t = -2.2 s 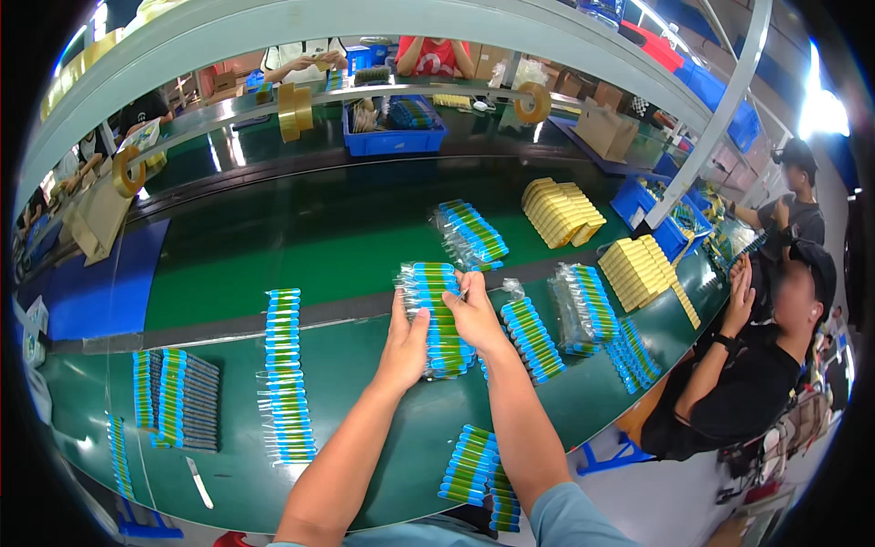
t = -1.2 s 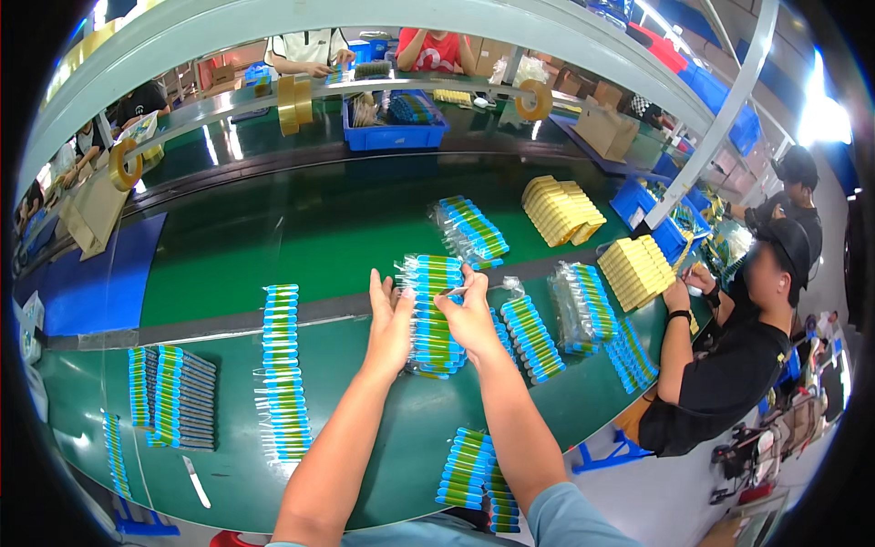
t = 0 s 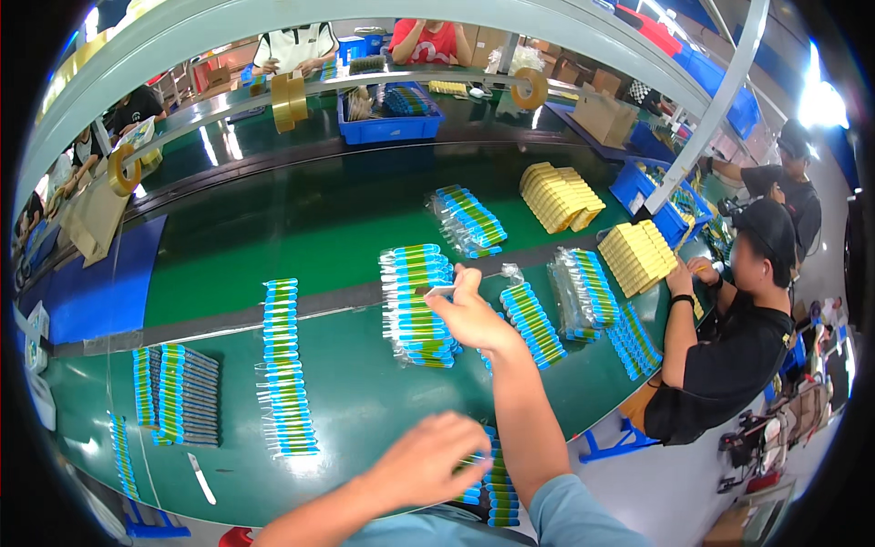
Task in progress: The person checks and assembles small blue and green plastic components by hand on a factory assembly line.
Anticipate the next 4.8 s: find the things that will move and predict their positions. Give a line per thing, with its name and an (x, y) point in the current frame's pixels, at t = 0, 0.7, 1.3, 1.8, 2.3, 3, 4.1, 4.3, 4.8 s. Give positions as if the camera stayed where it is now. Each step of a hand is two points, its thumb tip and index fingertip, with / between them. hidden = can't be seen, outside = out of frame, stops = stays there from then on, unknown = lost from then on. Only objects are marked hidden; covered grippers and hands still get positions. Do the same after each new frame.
white-handled knife: (440, 291) (577, 334) (566, 388) (558, 392) stops
blue-green component strip with yellow back: (472, 472) (402, 440) (399, 429) (375, 455) (270, 436) (235, 461) (239, 469) (230, 471) (243, 499)
blue-green component strip with yellow back: (500, 485) (500, 485) (500, 485) (423, 468) (341, 427) (316, 456) (341, 456) (316, 470) (323, 495)
left hand: (476, 461)/(478, 444) (421, 481)/(426, 455) (411, 470)/(398, 418) (381, 472)/(355, 419) (315, 478)/(293, 440) (298, 468)/(319, 467) (315, 492)/(332, 493) (299, 510)/(296, 482) (312, 518)/(304, 491)
right hand: (430, 294)/(460, 272) (570, 346)/(586, 352) (556, 388)/(581, 373) (413, 455)/(415, 433) (358, 490)/(340, 457) (361, 473)/(313, 457) (343, 455)/(329, 429) (348, 479)/(320, 456) (321, 484)/(307, 469)

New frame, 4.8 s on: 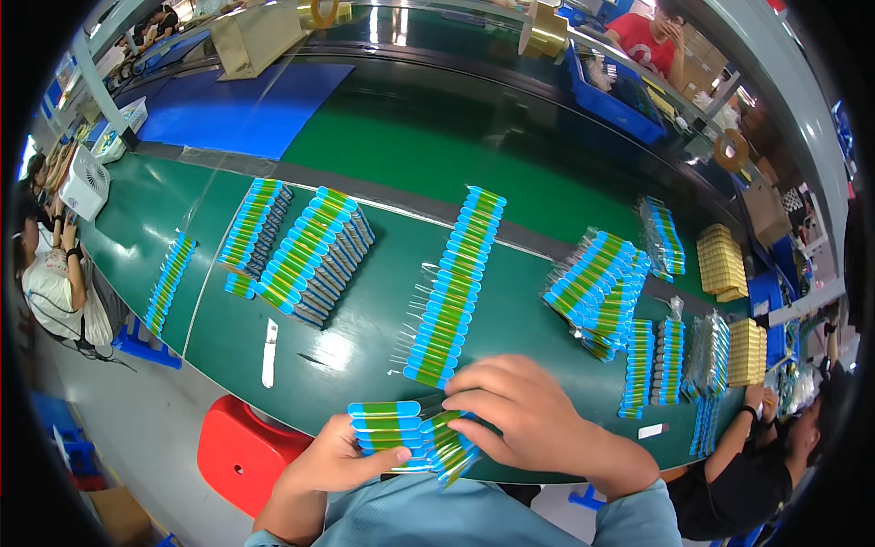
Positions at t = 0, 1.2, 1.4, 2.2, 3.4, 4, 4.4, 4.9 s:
blue-green component strip with yellow back: (388, 433) (327, 406) (322, 414) (336, 454) (420, 427) (418, 428) (425, 428) (415, 424)
blue-green component strip with yellow back: (448, 440) (411, 493) (415, 493) (414, 461) (476, 411) (472, 399) (477, 400) (457, 401)
left hand: (407, 456)/(413, 423) (327, 366)/(342, 372) (322, 367)/(335, 376) (365, 480)/(346, 447) (439, 395)/(420, 389) (438, 405)/(419, 405) (437, 403)/(417, 401) (422, 395)/(410, 391)
right hand: (462, 430)/(459, 411) (450, 527)/(454, 515) (465, 522)/(461, 515) (456, 507)/(456, 488) (482, 406)/(486, 413) (480, 395)/(496, 408) (506, 402)/(506, 411) (654, 438)/(664, 430)

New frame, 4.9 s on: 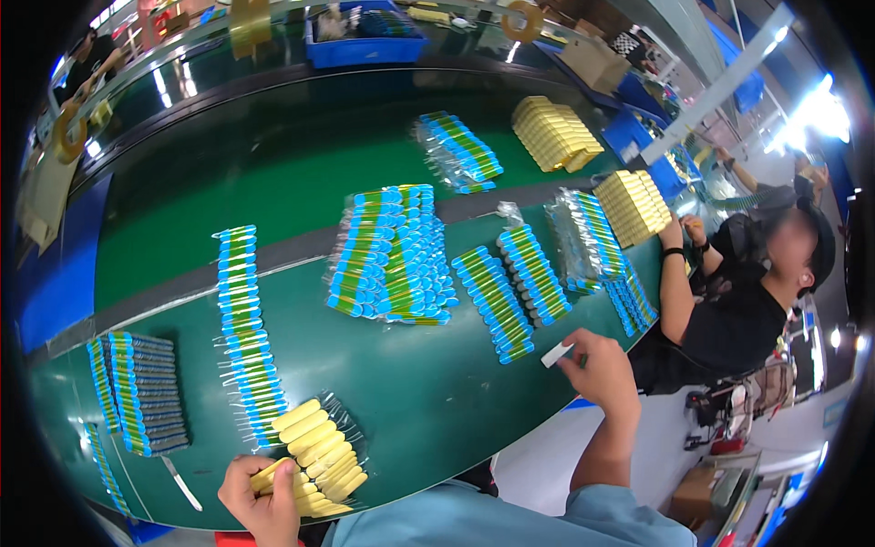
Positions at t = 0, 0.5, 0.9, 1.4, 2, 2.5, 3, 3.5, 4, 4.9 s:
white-handled knife: (558, 353) (555, 355) (464, 429) (336, 415) (468, 408) (449, 411) (427, 417) (413, 421) (425, 421) (391, 417)
blue-green component strip with yellow back: (298, 490) (296, 492) (301, 485) (298, 491) (335, 483) (350, 486) (350, 471) (353, 473) (362, 483) (354, 484)
blue-green component strip with yellow back: (321, 446) (321, 446) (321, 446) (321, 446) (376, 430) (391, 460) (374, 428) stops
left hand: (285, 462)/(274, 465) (283, 461)/(269, 469) (291, 451)/(275, 459) (286, 457)/(274, 466) (334, 456)/(315, 460) (332, 445)/(318, 449) (336, 429)/(322, 435) (338, 436)/(322, 440) (350, 446)/(337, 447) (343, 456)/(331, 453)
right hand: (569, 356)/(574, 342) (568, 360)/(566, 352) (461, 441)/(446, 440) (320, 431)/(320, 426) (463, 408)/(441, 383) (398, 451)/(406, 409) (400, 465)/(407, 400) (398, 405)/(388, 420) (407, 413)/(394, 425) (367, 414)/(359, 389)

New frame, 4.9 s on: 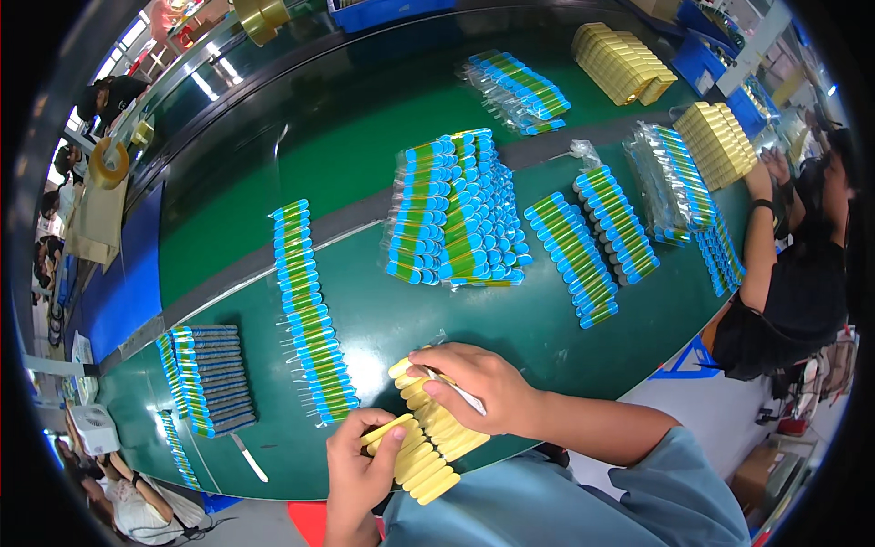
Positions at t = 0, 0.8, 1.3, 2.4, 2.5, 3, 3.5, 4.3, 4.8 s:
white-handled knife: (455, 390) (455, 430) (453, 421) (459, 396) (458, 399) (509, 387) (456, 364) (452, 380) (453, 374)
blue-green component strip with yellow back: (413, 459) (404, 450) (406, 453) (399, 454) (405, 451) (408, 459) (391, 456) stops
left hand: (405, 430)/(393, 427) (403, 453)/(383, 414) (419, 468)/(398, 436) (412, 476)/(399, 435) (415, 475)/(403, 435) (418, 480)/(393, 424) (412, 480)/(370, 404) (392, 479)/(338, 404) (391, 482)/(378, 424)
right hand: (429, 388)/(420, 362) (447, 420)/(425, 396) (451, 431)/(424, 391) (451, 433)/(428, 382) (451, 427)/(429, 379) (465, 395)/(454, 376) (438, 374)/(431, 373) (441, 386)/(435, 379) (445, 381)/(427, 380)

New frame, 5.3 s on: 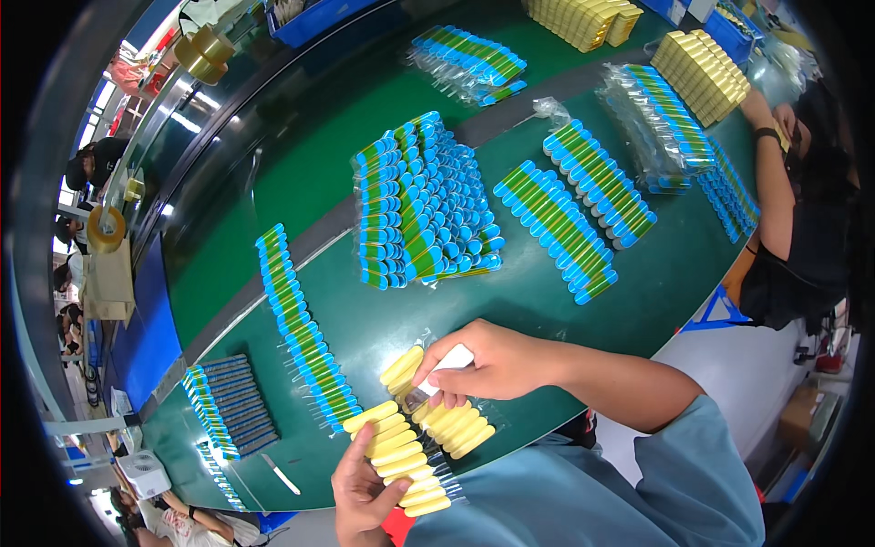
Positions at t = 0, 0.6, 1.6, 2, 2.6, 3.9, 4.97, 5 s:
white-handled knife: (442, 371) (445, 374) (460, 311) (446, 423) (492, 423) (574, 371) (425, 297) (439, 349)
blue-green component strip with yellow back: (399, 457) (399, 457) (333, 473) (373, 464) (398, 473) (481, 431) (254, 284) (248, 297)
left hand: (412, 484)/(369, 423) (412, 484)/(367, 423) (354, 498)/(287, 433) (392, 494)/(326, 449) (384, 483)/(351, 461) (468, 425)/(421, 362) (260, 284)/(244, 258) (254, 299)/(234, 274)
right hand: (436, 376)/(426, 383) (440, 377)/(429, 388) (460, 299)/(426, 331) (429, 470)/(420, 426) (460, 460)/(468, 434) (523, 415)/(561, 390) (346, 345)/(348, 314) (382, 400)/(383, 374)

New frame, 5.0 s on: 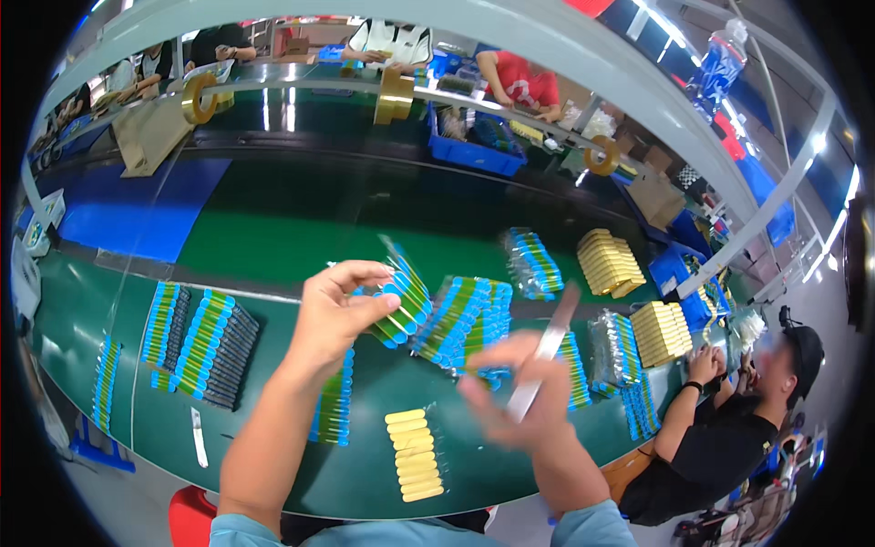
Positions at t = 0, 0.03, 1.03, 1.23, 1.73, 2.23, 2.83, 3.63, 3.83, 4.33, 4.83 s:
white-handled knife: (541, 358) (518, 388) (467, 428) (469, 434) (551, 436) (452, 444) (542, 349) (509, 325) (512, 328) (505, 328) (498, 326)
blue-green component strip with yellow back: (394, 298) (385, 302) (339, 440) (345, 446) (386, 458) (405, 473) (400, 398) (459, 318) (464, 316) (460, 316) (467, 311)
blue-green component strip with yellow back: (414, 454) (414, 454) (440, 449) (445, 449) (482, 460) (405, 456) (401, 393) (466, 316) (471, 314) (471, 315) (480, 312)
left hand: (402, 302)/(400, 279) (391, 307)/(386, 281) (339, 467)/(325, 414) (342, 476)/(331, 424) (377, 488)/(367, 434) (388, 484)/(393, 450) (390, 387)/(395, 376) (456, 306)/(447, 299) (460, 301)/(451, 293) (452, 303)/(454, 294) (469, 297)/(469, 284)
right hand: (462, 368)/(496, 351) (444, 413)/(478, 392) (445, 441)/(465, 423) (452, 439)/(470, 424) (497, 467)/(546, 445) (401, 467)/(436, 450) (475, 363)/(517, 346) (493, 323)/(514, 319) (491, 328)/(514, 324) (484, 329)/(508, 323) (480, 324)/(505, 321)

